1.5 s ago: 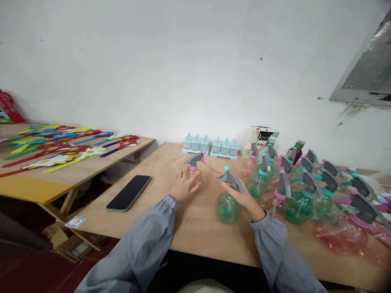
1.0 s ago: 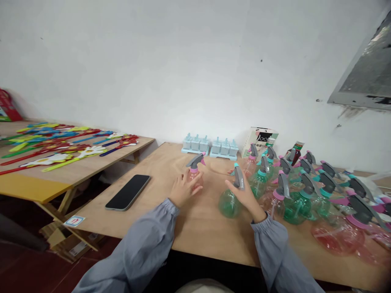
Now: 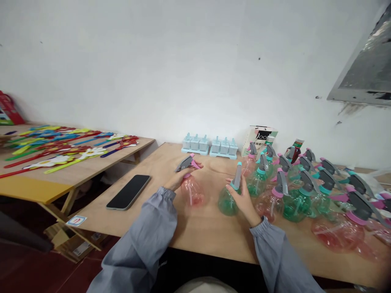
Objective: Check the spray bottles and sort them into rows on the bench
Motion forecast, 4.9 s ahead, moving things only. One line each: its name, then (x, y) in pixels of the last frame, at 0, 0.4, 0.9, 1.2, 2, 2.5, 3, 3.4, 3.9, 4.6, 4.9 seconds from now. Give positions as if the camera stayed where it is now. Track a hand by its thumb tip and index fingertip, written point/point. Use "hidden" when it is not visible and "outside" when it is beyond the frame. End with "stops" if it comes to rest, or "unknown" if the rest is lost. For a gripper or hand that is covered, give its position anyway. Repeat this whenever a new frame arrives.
pink spray bottle: (192, 188) (193, 196) (194, 197) (192, 198) (180, 184) (180, 166) (181, 154) stops
green spray bottle: (230, 199) (229, 197) (229, 199) (229, 198) (229, 198) (219, 194) (218, 195) (214, 201) (201, 200) stops
pink spray bottle: (272, 204) (272, 204) (272, 204) (272, 204) (272, 204) (272, 204) (272, 204) (272, 204) (269, 205) (242, 196) (241, 197)
left hand: (195, 168)/(199, 163) (196, 167)/(196, 174) (197, 169)/(199, 174) (195, 165)/(196, 171) (187, 166)/(184, 162) unknown
right hand: (226, 184)/(235, 169) (227, 184)/(234, 170) (227, 184)/(234, 171) (227, 184)/(234, 169) (227, 184)/(235, 169) (213, 210)/(224, 185) (213, 211)/(223, 188) (205, 219)/(217, 192) (267, 199)/(291, 189) (234, 196)/(242, 186) (233, 195)/(241, 185)

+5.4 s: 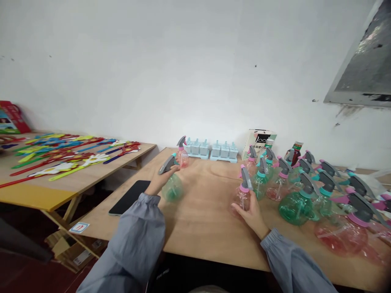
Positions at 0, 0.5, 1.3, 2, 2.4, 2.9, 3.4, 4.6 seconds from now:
green spray bottle: (172, 184) (173, 168) stops
pink spray bottle: (242, 199) (238, 200) (221, 206) (211, 207) (210, 208) (212, 204) (175, 194) (163, 179)
green spray bottle: (259, 186) (259, 186) (259, 186) (246, 190) (241, 194) (240, 194) (241, 195) (225, 200)
left hand: (182, 166)/(179, 161) (180, 154)/(177, 153) (236, 191)/(229, 172) (213, 176)/(212, 179) (214, 179)/(215, 181) (215, 177)/(216, 178) (186, 173)/(184, 169) (195, 183)/(182, 163)
right hand: (234, 202)/(243, 189) (230, 206)/(243, 189) (215, 217)/(225, 192) (241, 189)/(252, 177) (238, 194)/(248, 181) (237, 194)/(247, 182) (238, 194)/(247, 183) (225, 201)/(230, 187)

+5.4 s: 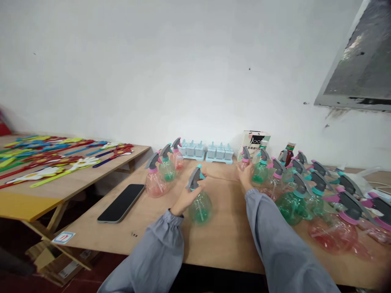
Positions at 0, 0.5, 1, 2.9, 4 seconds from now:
green spray bottle: (199, 204) (200, 207) (202, 214) (139, 199) (139, 199)
pink spray bottle: (244, 168) (247, 200) (246, 200) (242, 201) (203, 204)
green spray bottle: (293, 206) (293, 206) (293, 206) (293, 206) (258, 199)
left hand: (206, 184)/(204, 172) (201, 181)/(201, 182) (205, 187)/(206, 187) (123, 200)/(96, 186) (205, 181)/(204, 179)
right hand: (237, 162)/(248, 160) (241, 201)/(252, 189) (241, 200)/(252, 188) (238, 203)/(247, 189) (253, 196)/(265, 183)

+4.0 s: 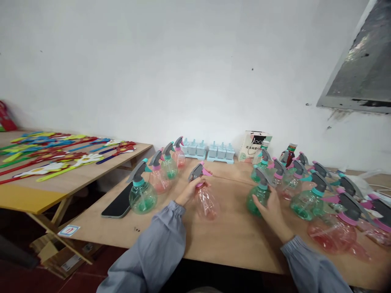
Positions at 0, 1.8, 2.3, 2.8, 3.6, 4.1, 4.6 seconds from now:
pink spray bottle: (206, 200) (195, 195) (195, 172) (195, 161) (197, 157) stops
green spray bottle: (259, 199) (245, 188) (246, 189) (245, 190) (220, 200) (209, 193) (210, 198)
pink spray bottle: (274, 184) (274, 184) (274, 184) (274, 184) (274, 184) (274, 187) (254, 189)
left hand: (207, 179)/(206, 177) (203, 176)/(198, 168) unknown
right hand: (254, 195)/(266, 183) (248, 187)/(253, 180) (242, 188)/(252, 180) (240, 190)/(250, 180) (221, 204)/(227, 185) (270, 180)/(287, 179) (249, 186)/(260, 179)

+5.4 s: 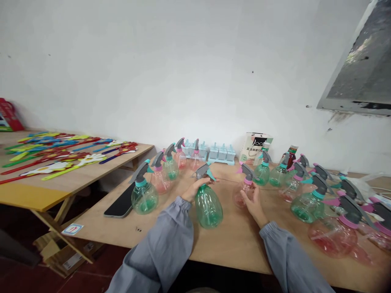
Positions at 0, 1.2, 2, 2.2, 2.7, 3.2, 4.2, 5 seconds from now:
green spray bottle: (208, 203) (209, 198) (197, 183) (189, 173) (190, 168) stops
pink spray bottle: (244, 193) (244, 193) (245, 192) (244, 192) (238, 192) (218, 199) (207, 205) (207, 204)
green spray bottle: (261, 173) (261, 173) (261, 173) (261, 173) (261, 173) (261, 173) (246, 194) (245, 194)
left hand: (212, 178)/(215, 178) (210, 175)/(210, 176) (203, 177)/(197, 168) (197, 170)/(187, 163) (196, 169)/(183, 160) (225, 187)/(215, 169) (213, 176)/(210, 180) (211, 174)/(211, 179)
right hand: (241, 191)/(249, 181) (241, 191)/(249, 181) (242, 190)/(251, 181) (240, 192)/(249, 181) (234, 195)/(241, 181) (232, 196)/(237, 182) (242, 191)/(250, 183) (242, 191)/(250, 182)

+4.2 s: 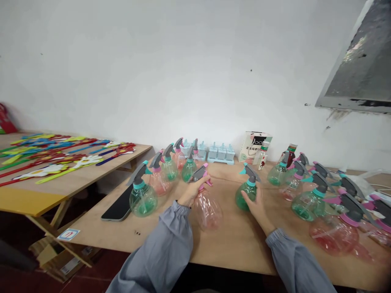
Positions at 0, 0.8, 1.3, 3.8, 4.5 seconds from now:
pink spray bottle: (208, 206) (208, 205) (205, 205) (182, 184) (182, 184)
green spray bottle: (247, 195) (246, 194) (247, 194) (214, 210) (213, 212)
pink spray bottle: (336, 233) (336, 233) (336, 233) (250, 197) (245, 192)
left hand: (213, 176)/(210, 181) (211, 174)/(211, 180) (212, 174)/(209, 184) (215, 178)/(216, 182) (217, 180)/(218, 184)

